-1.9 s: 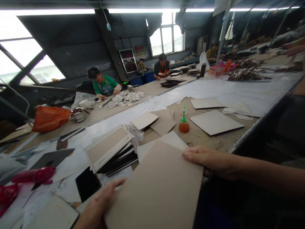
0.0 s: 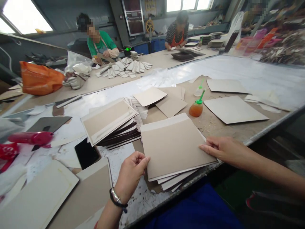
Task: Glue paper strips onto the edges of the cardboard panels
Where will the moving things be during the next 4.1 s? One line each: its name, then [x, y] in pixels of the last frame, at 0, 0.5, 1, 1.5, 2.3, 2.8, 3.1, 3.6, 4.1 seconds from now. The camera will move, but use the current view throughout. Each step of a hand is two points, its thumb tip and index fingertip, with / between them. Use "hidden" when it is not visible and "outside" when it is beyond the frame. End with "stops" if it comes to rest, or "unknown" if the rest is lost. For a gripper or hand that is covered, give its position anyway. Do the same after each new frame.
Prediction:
tan cardboard panel: [175, 148] [172, 150] [173, 150] [173, 147] [170, 149] [171, 149] [172, 150] [172, 143] [174, 142]
left hand: [150, 156]/[146, 163] [152, 156]/[145, 164] [154, 157]/[148, 162] [152, 157]/[147, 163] [153, 157]/[149, 162] [154, 159]/[148, 163] [155, 158]/[149, 163] [152, 155]/[147, 158] [157, 152]/[149, 160]
right hand: [200, 145]/[213, 153] [202, 146]/[211, 153] [201, 147]/[210, 154] [199, 146]/[210, 154] [200, 146]/[208, 152] [200, 148]/[206, 152] [210, 145]/[215, 155] [208, 144]/[219, 150] [204, 145]/[217, 149]

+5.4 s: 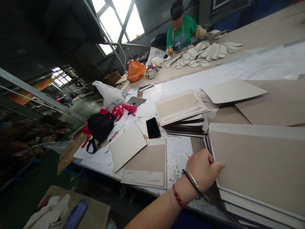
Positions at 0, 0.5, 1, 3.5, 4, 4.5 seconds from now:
tan cardboard panel: [264, 167] [241, 156] [256, 156] [276, 168] stops
left hand: [225, 166]/[214, 163] [265, 188]/[259, 167] [272, 191]/[263, 168] unknown

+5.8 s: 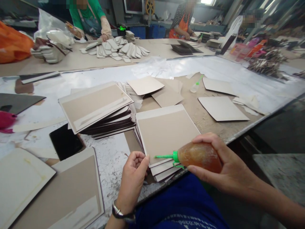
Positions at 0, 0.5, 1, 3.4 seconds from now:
amber glue bottle with green nozzle: [198, 157] [203, 153] [196, 155] [239, 159]
right hand: [192, 166]/[194, 143] [196, 161]/[198, 140] [190, 162]/[192, 141] [238, 161]/[233, 146]

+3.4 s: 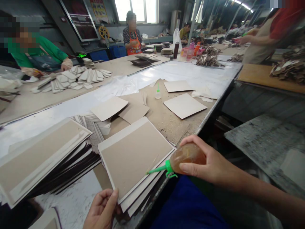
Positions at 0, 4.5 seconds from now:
amber glue bottle with green nozzle: [187, 160] [159, 115]
right hand: [183, 164]/[183, 147] [104, 115]/[101, 115]

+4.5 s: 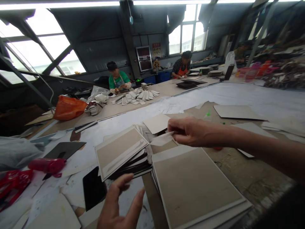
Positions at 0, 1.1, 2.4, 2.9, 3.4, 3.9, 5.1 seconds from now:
white paper strip: [162, 139] [201, 200] [200, 201] [199, 203] stops
right hand: [178, 136]/[176, 136] [228, 183]/[229, 188] [226, 188]/[226, 183] [224, 188]/[226, 182] [223, 188]/[226, 182] [225, 188]/[226, 182] [226, 188]/[225, 183]

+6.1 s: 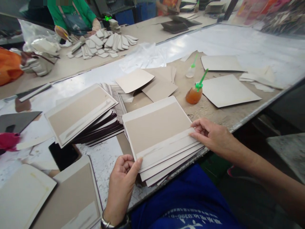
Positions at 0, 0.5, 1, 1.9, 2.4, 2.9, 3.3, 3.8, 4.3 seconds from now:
right hand: [193, 133]/[193, 129] [194, 133]/[192, 129] [195, 133]/[192, 129] [193, 132]/[195, 127] [195, 129]/[195, 126] [197, 128]/[197, 131] [198, 128]/[195, 131] [192, 133]/[196, 128] [192, 133]/[196, 128]

